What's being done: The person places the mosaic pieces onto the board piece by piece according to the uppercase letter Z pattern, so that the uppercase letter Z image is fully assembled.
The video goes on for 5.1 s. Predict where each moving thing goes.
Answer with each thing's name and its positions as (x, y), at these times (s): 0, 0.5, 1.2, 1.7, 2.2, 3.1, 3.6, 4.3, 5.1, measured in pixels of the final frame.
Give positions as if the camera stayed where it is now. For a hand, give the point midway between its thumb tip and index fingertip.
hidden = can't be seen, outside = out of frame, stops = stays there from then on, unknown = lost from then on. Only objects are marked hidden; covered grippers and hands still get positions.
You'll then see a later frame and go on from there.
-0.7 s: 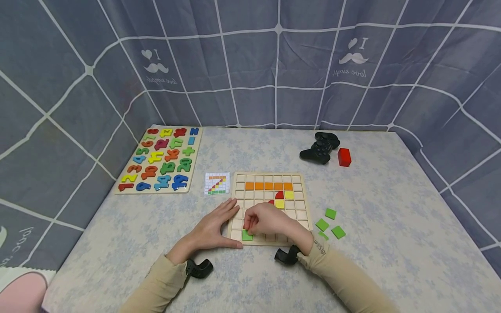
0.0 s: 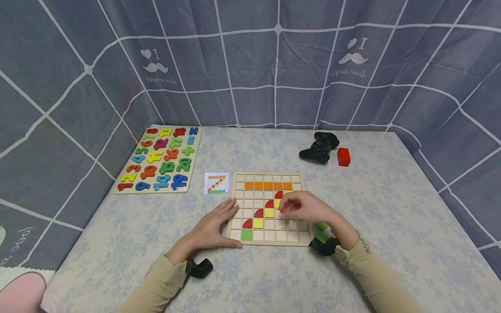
green square mosaic tile: (330, 213) (330, 213) (330, 214) (328, 211) (329, 212) (288, 217) (259, 232) stops
right hand: (279, 215) (312, 209) (322, 209) (323, 212) (323, 211) (285, 215) (257, 232) (276, 230) (311, 220)

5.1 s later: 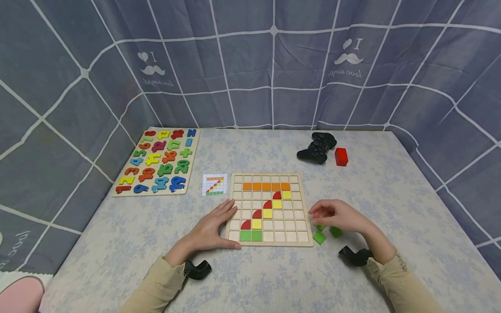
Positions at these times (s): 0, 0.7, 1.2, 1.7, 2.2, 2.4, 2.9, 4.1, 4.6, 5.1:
green square mosaic tile: (319, 226) (319, 224) (320, 224) (319, 223) (320, 222) (314, 220) (285, 226) (268, 236) stops
right hand: (309, 220) (317, 222) (318, 224) (316, 224) (319, 224) (313, 220) (283, 226) (297, 224) (321, 224) (325, 225)

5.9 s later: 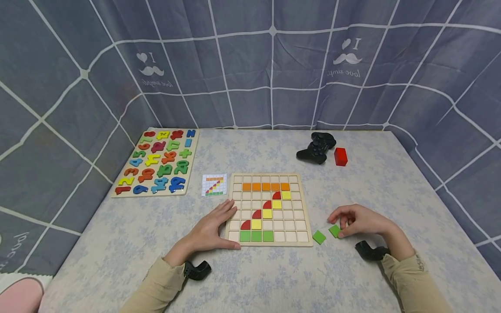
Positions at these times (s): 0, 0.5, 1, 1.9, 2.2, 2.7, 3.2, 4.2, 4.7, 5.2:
green square mosaic tile: (335, 230) (336, 230) (327, 231) (280, 234) stops
right hand: (332, 230) (332, 231) (323, 233) (279, 234) (278, 237) (296, 233) (312, 232) (318, 234) (318, 236) (321, 238)

